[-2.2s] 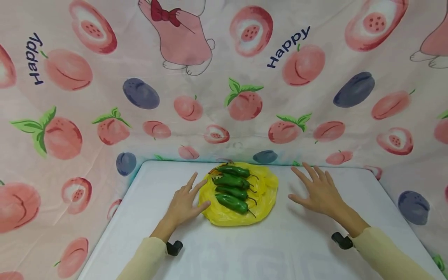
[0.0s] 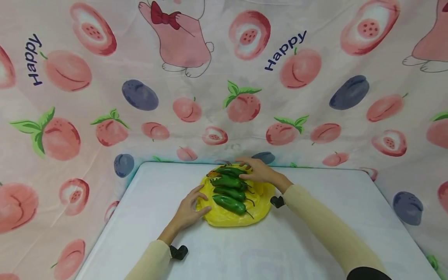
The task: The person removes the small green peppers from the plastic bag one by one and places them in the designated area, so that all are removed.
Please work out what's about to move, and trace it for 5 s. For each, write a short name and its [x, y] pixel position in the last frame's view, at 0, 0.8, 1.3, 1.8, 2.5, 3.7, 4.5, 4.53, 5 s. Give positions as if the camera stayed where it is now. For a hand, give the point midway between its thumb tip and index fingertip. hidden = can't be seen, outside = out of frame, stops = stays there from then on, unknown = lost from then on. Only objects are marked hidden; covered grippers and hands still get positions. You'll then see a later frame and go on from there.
small green pepper: [231, 171] [229, 170] [230, 170] [230, 171] [235, 166] [247, 165] [254, 165] [254, 165] [260, 165]
right hand: [238, 168] [233, 171] [233, 172] [233, 171] [238, 167] [248, 166] [255, 166] [256, 166] [260, 166]

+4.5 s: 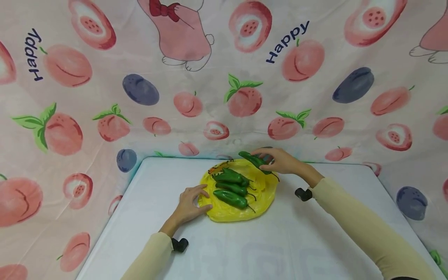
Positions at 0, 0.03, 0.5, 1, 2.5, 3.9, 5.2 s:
small green pepper: [255, 160] [256, 160] [261, 160] [267, 159] [290, 159] [302, 170] [296, 176]
right hand: [257, 161] [257, 161] [261, 161] [268, 160] [291, 160] [303, 168] [296, 173]

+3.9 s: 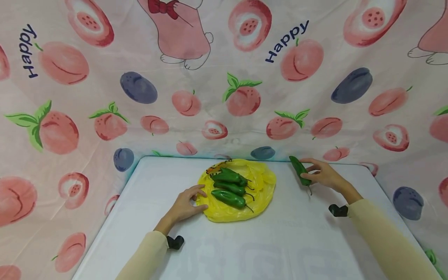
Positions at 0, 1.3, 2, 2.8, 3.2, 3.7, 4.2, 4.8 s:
right hand: [301, 168] [295, 173] [296, 174] [299, 174] [301, 175] [300, 173] [295, 170] [287, 167]

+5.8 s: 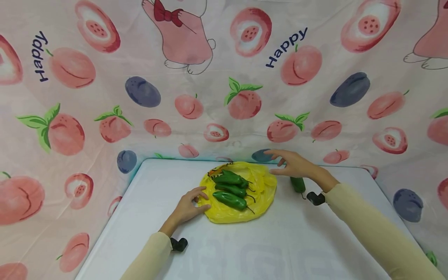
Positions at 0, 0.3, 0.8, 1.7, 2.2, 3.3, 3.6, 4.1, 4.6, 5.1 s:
right hand: [268, 163] [260, 163] [246, 164] [226, 172] [223, 177] [225, 182] stops

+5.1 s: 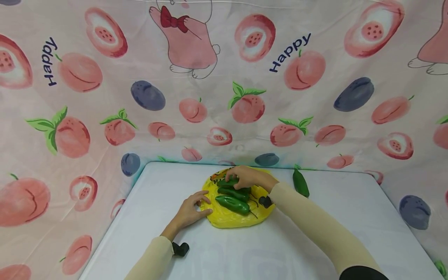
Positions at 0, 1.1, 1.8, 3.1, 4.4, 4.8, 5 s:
small green pepper: [230, 181] [234, 175] [240, 173] [283, 173] [318, 178] stops
right hand: [231, 185] [236, 175] [242, 174] [283, 173] [319, 176] stops

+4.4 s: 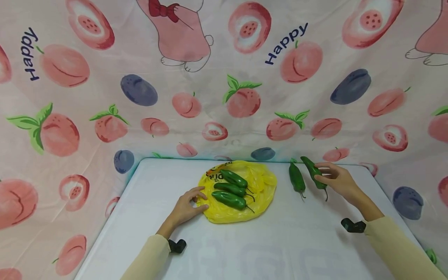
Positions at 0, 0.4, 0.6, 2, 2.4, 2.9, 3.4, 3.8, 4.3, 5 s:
small green pepper: [314, 172] [314, 173] [313, 175] [308, 179] stops
right hand: [315, 171] [314, 172] [313, 173] [307, 176] [306, 176] [307, 176] [308, 177] [310, 177] [309, 176] [305, 174]

